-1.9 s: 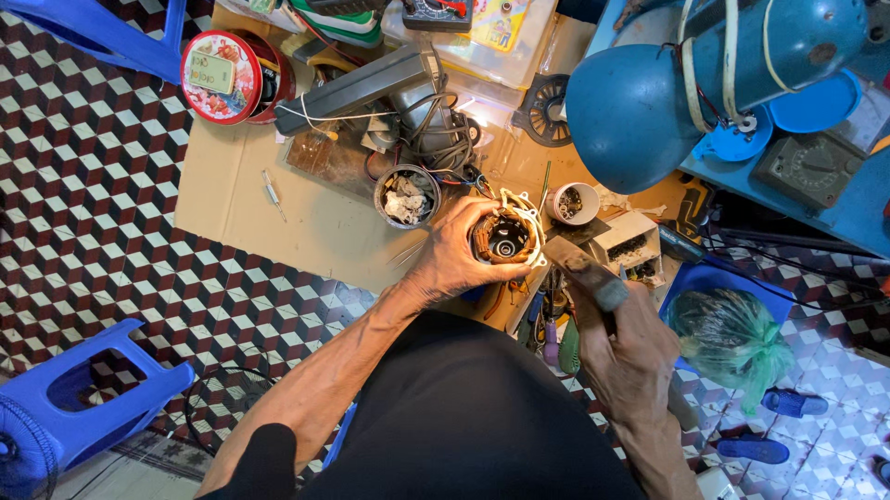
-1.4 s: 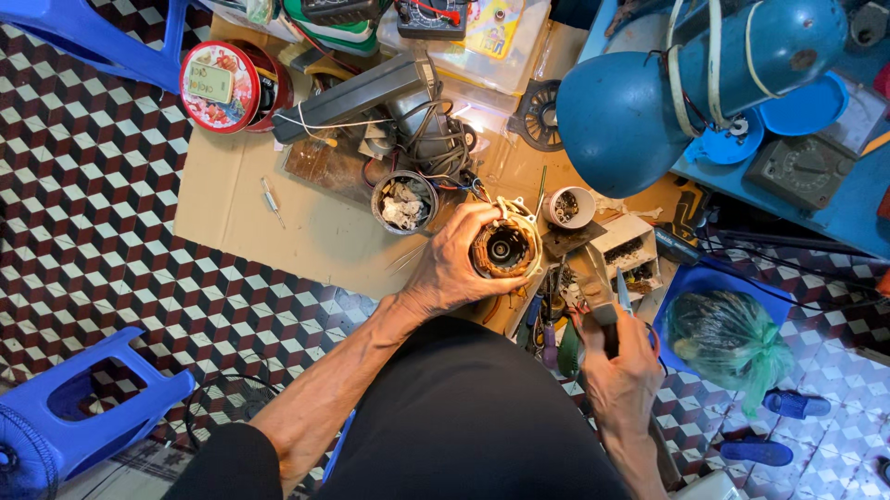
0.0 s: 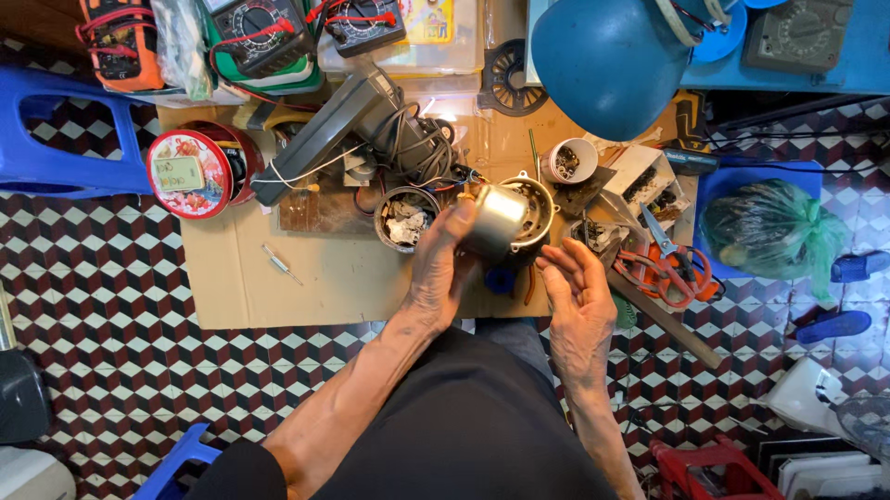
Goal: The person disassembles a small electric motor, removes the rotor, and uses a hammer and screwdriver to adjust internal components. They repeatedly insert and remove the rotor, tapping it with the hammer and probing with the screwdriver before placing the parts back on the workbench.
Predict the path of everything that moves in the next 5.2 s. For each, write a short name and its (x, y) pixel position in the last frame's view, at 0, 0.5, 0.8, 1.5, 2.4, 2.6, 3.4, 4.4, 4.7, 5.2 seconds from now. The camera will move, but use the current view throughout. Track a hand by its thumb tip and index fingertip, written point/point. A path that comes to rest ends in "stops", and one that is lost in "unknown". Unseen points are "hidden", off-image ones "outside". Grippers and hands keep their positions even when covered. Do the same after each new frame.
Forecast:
wooden-handled hammer: (656, 314) (656, 314) (656, 314) (686, 336) (712, 317) (713, 308) (698, 276) stops
motor housing with copper stator windings: (494, 222) (428, 221) (420, 223) (439, 236) (449, 242) (451, 239) (454, 241) (456, 217) (464, 201) (474, 191)
motor rotor with steel shaft: hidden hidden hidden hidden hidden hidden hidden (680, 271) (622, 281) (597, 255)
left hand: (466, 209)/(480, 200) (383, 207)/(429, 198) (378, 212)/(428, 204) (400, 220)/(445, 211) (412, 230)/(453, 216) (414, 230)/(455, 214) (416, 234)/(458, 218) (406, 201)/(463, 197) (412, 182)/(470, 176) (426, 171)/(474, 163)
right hand: (552, 271)/(564, 242) (650, 319)/(655, 310) (611, 302)/(613, 298) (643, 316)/(660, 299) (653, 285)/(674, 266) (643, 292)/(654, 281) (603, 284)/(630, 264) (670, 286)/(682, 266) (623, 321)/(627, 275) (597, 288)/(595, 247)

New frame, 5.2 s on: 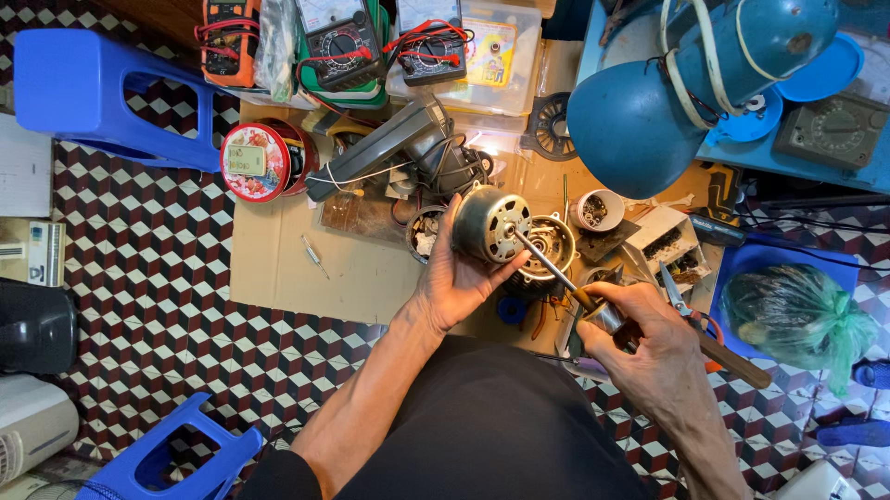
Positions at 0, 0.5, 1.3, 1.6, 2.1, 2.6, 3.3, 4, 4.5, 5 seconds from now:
motor housing with copper stator windings: (492, 226) (494, 231) (487, 235) (490, 238) (499, 245) (504, 242) (496, 242) (500, 239) stops
motor rotor with steel shaft: (590, 303) (593, 300) (580, 292) (579, 289) (554, 272) (552, 264) (544, 261) (547, 257) stops
left hand: (453, 203)/(497, 202) (460, 204)/(494, 204) (460, 213)/(488, 209) (463, 214)/(492, 212) (468, 223)/(500, 223) (485, 233)/(504, 227) (480, 233)/(495, 226) (485, 228)/(501, 225) stops
right hand: (584, 332)/(589, 295) (589, 324)/(595, 284) (566, 311)/(590, 276) (571, 298)/(581, 276) (549, 279)/(562, 263) (538, 282)/(562, 244) (535, 282)/(562, 243) (541, 277)/(570, 238) (540, 278)/(561, 244) (546, 280)/(566, 247)

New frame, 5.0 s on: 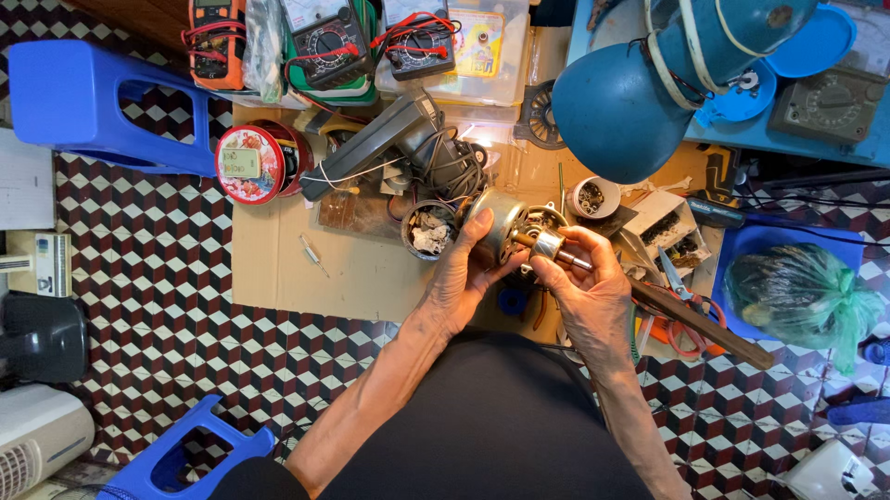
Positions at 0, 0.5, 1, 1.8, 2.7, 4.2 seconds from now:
motor housing with copper stator windings: (496, 226) (496, 222) (482, 218) (454, 231) (441, 244) (421, 230)
slotted metal motor end cap: (544, 224) (544, 224) (544, 224) (475, 258) (496, 256) (512, 246)
motor rotor with steel shaft: (547, 244) (563, 239) (588, 262) (601, 288) (543, 232) (535, 213)
left hand: (483, 218)/(499, 213) (479, 209)/(500, 207) (466, 202)/(486, 202) (472, 253)/(451, 207) (437, 264)/(427, 215) (415, 258)/(432, 201)
right hand: (541, 265)/(561, 232) (558, 257)/(578, 226) (590, 281)/(613, 256) (631, 308)/(612, 280) (517, 248)/(542, 239) (539, 231)/(550, 207)

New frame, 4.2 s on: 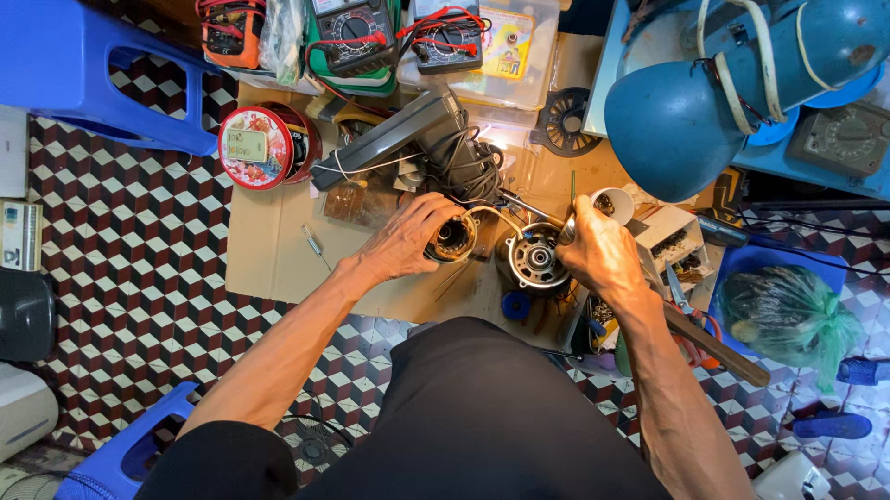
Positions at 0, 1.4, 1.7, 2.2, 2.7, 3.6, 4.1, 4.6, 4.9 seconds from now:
motor housing with copper stator windings: (449, 235) (477, 253) stops
slotted metal motor end cap: (538, 257) (561, 263) (539, 211) (533, 213) (531, 216) (539, 228) stops
motor rotor with steel shaft: (565, 226) (672, 334) (647, 339) (623, 301) (613, 293) (600, 307) stops
left hand: (439, 262)/(464, 206) (569, 297)/(587, 221) (549, 208)/(552, 164) (523, 181)/(555, 169) (524, 182)/(555, 172) (540, 198)/(568, 199) (543, 202)/(571, 200) (548, 204)/(570, 201) (551, 203)/(571, 200)
right hand: (567, 244)/(581, 222) (637, 328)/(669, 317) (616, 337)/(635, 324) (595, 308)/(619, 288) (587, 300)/(605, 284) (578, 316)/(592, 296) (590, 305)/(578, 295) (577, 306)/(578, 294) (581, 301)/(578, 292)

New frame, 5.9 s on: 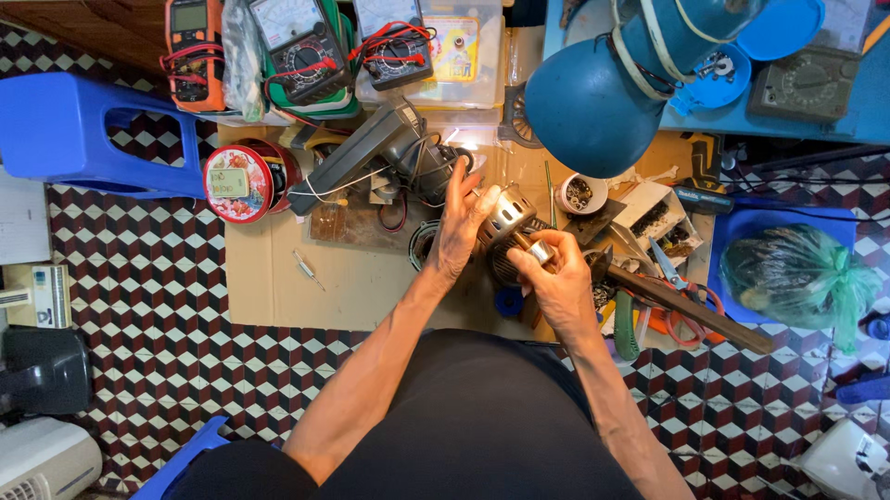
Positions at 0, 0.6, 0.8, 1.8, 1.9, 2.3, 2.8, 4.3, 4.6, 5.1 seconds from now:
left hand: (491, 186)/(461, 152) (487, 205)/(482, 205) (488, 204)/(485, 203) (490, 205)/(474, 200) (492, 204)/(472, 201) (496, 207)/(471, 200) (496, 207)/(472, 200) (491, 199)/(487, 195) stops
right hand: (513, 253)/(528, 237) (496, 265)/(520, 237) (499, 262)/(526, 233) (506, 258)/(525, 239) (508, 257)/(528, 238) (511, 258)/(528, 242) (512, 257)/(528, 240) (513, 258)/(530, 240) (513, 262)/(533, 243) (520, 257)/(528, 240)

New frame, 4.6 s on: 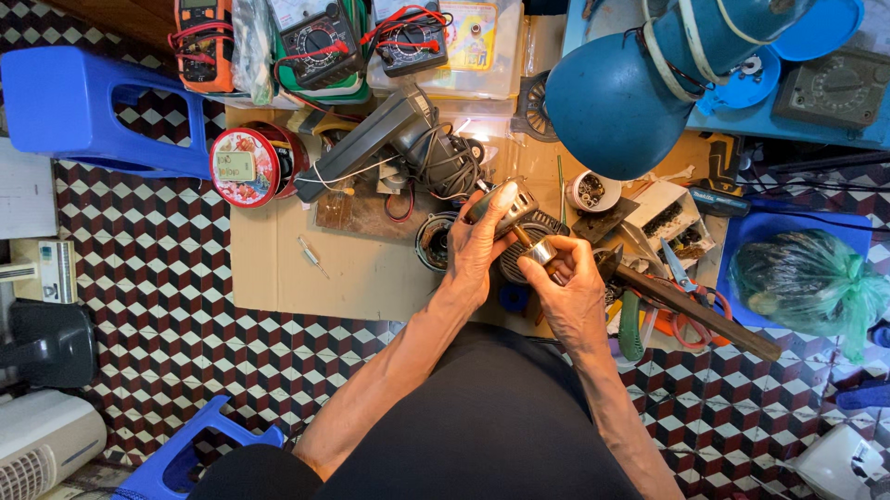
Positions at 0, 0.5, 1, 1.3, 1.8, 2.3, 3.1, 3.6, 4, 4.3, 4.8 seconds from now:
motor rotor with steel shaft: (540, 251) (538, 247) (538, 245) (536, 244) (532, 244) (535, 242) (529, 235) (528, 244) stops
left hand: (504, 197)/(499, 192) (504, 198)/(503, 193) (503, 198)/(498, 193) (502, 196)/(499, 191) (496, 193)/(500, 190) (506, 203)/(480, 192) (496, 193)/(498, 189) (491, 188)/(492, 188) (495, 192)/(491, 185) (499, 197)/(485, 185) (495, 192)/(497, 188)
right hand: (523, 263)/(544, 243) (531, 258)/(540, 240) (560, 263)/(558, 252) (550, 270)/(551, 268) (552, 272)/(540, 283) (525, 245)/(544, 231) (516, 232)/(523, 224) (504, 252)/(516, 227) stops

